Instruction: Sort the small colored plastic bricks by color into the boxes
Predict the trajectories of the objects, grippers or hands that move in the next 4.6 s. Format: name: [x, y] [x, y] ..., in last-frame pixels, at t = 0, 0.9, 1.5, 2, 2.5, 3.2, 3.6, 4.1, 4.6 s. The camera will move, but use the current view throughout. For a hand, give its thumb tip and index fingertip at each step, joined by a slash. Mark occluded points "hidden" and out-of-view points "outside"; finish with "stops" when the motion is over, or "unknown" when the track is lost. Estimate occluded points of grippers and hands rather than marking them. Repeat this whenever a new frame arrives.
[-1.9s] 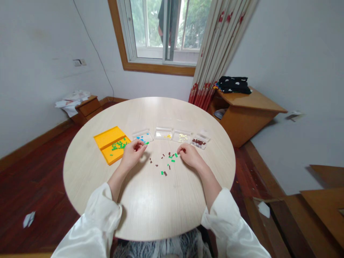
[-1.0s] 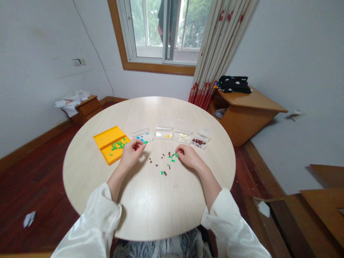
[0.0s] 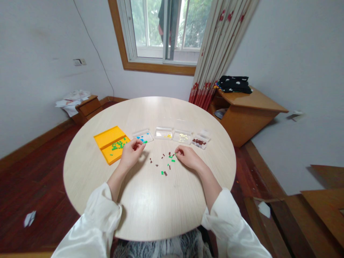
green brick: [146, 143] [130, 137] hidden hidden hidden hidden hidden hidden hidden
green brick: [176, 155] [176, 154] [175, 149] [164, 153] [145, 143] [126, 137] hidden hidden hidden
left hand: [145, 145]/[142, 147] [130, 140]/[128, 141] [119, 139]/[119, 138] [162, 154]/[163, 157] [146, 144]/[145, 150] [127, 138]/[127, 144] [117, 138]/[115, 144] stops
right hand: [178, 155]/[175, 155] [179, 156]/[174, 155] [177, 150]/[172, 149] [164, 154]/[163, 153] [177, 148]/[173, 146] [178, 153]/[175, 154] [179, 152]/[176, 154] [180, 151]/[176, 152] [179, 150]/[176, 149]

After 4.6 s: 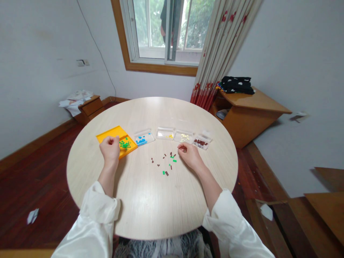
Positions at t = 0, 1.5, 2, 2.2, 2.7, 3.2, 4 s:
green brick: [175, 161] [175, 161] [175, 161] [175, 160] [174, 160] [175, 160] [165, 156]
left hand: [117, 137]/[116, 142] [138, 141]/[137, 145] [124, 141]/[122, 146] [124, 140]/[122, 146] [128, 139]/[125, 146] [131, 139]/[127, 146] [164, 156]/[161, 160]
right hand: [181, 150]/[177, 150] [176, 154]/[172, 156] [176, 159]/[174, 160] [175, 161]/[174, 161] [176, 161]/[173, 162] [176, 161]/[173, 161] [166, 157]/[164, 157]

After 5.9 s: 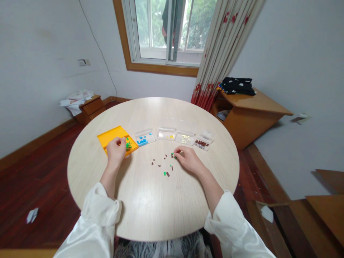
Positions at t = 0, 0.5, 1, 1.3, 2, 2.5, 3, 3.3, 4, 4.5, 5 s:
thin green brick: [174, 155] [170, 152] [165, 157] [161, 154] [121, 136] hidden hidden hidden hidden hidden hidden
tiny green brick: hidden hidden hidden hidden hidden [174, 155] [172, 155] [165, 156] [155, 150] hidden hidden
left hand: [124, 139]/[123, 146] [142, 142]/[141, 148] [166, 158]/[166, 158] [162, 155]/[162, 156] [121, 136]/[120, 144] [114, 133]/[113, 144] [142, 142]/[140, 147] [164, 157]/[163, 156] [155, 150]/[157, 151] [128, 137]/[129, 146] [118, 133]/[124, 146]
right hand: [176, 154]/[173, 156] [174, 153]/[171, 155] [167, 157]/[166, 158] [171, 154]/[167, 155] [176, 158]/[174, 160] [176, 155]/[174, 156] [174, 153]/[171, 155] [168, 156]/[166, 157] [169, 160]/[167, 160] [171, 166]/[169, 167] [169, 165]/[170, 168]

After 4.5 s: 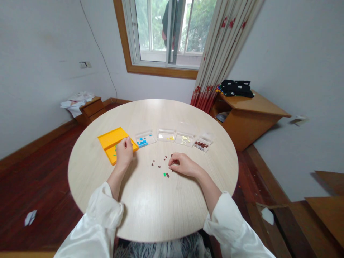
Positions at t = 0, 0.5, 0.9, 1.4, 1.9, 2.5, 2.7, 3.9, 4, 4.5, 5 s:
small green brick: [169, 167] [169, 167] [169, 165] [170, 157] [165, 158] [163, 158] hidden hidden hidden hidden hidden
wide green brick: [164, 174] [164, 174] [164, 174] [164, 174] [164, 174] [164, 174] [164, 174] [165, 171] [164, 170] [166, 158] [163, 159]
left hand: [129, 138]/[130, 147] [119, 134]/[124, 147] [113, 134]/[122, 145] [144, 144]/[144, 141] [166, 161]/[169, 161] [161, 157]/[164, 158] [142, 143]/[143, 143] [120, 134]/[121, 146] [120, 134]/[121, 145] [160, 156]/[160, 155] [166, 160]/[164, 161]
right hand: [171, 167]/[169, 168] [169, 166]/[170, 169] [169, 163]/[169, 165] [171, 157]/[169, 158] [167, 159]/[168, 159] [168, 159]/[167, 160] [163, 175]/[163, 172] [164, 173]/[165, 173] [164, 170]/[166, 171] [167, 158]/[167, 161] [166, 157]/[166, 162]

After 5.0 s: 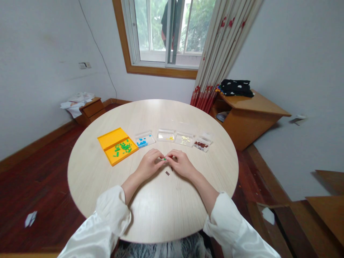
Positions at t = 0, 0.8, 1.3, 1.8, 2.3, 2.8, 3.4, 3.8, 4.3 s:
wide green brick: [163, 159] [129, 140] [124, 141] hidden hidden hidden hidden hidden hidden
small brown brick: hidden hidden hidden hidden hidden [165, 159] [200, 139] hidden hidden
left hand: [166, 161]/[164, 161] [131, 137]/[130, 142] [124, 137]/[122, 143] [117, 135]/[120, 146] [159, 156]/[160, 155] [164, 160]/[163, 162] [151, 152]/[151, 156] [151, 154]/[153, 156] [152, 160]/[156, 162]
right hand: [166, 158]/[166, 162] [166, 163]/[163, 161] [166, 162]/[165, 163] [166, 163]/[165, 164] [167, 158]/[166, 161] [166, 158]/[165, 161] [201, 138]/[199, 140] [210, 139]/[209, 138] [206, 140]/[204, 137]

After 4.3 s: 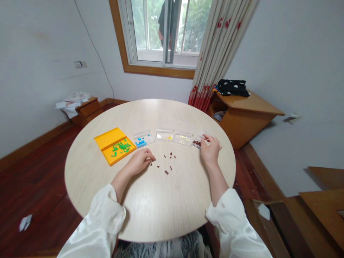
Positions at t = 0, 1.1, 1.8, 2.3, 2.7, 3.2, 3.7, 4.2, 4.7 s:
small brown brick: [152, 161] [161, 157] [189, 139] hidden hidden hidden hidden hidden hidden
small brown brick: [171, 153] [171, 153] [171, 153] [171, 153] [171, 153] [170, 154] [186, 140] hidden hidden
left hand: [150, 160]/[155, 161] [160, 157]/[161, 159] [159, 155]/[160, 156] [157, 155]/[158, 158] [158, 157]/[162, 154] [159, 158]/[161, 156] [155, 158]/[156, 160] [151, 167]/[150, 164] [152, 164]/[153, 166]
right hand: [203, 139]/[202, 136] [162, 157]/[163, 160] [190, 139]/[189, 141] [204, 137]/[206, 135] [174, 152]/[172, 150] [172, 154]/[169, 156] [187, 143]/[184, 142] [205, 141]/[203, 137] [201, 141]/[198, 137]

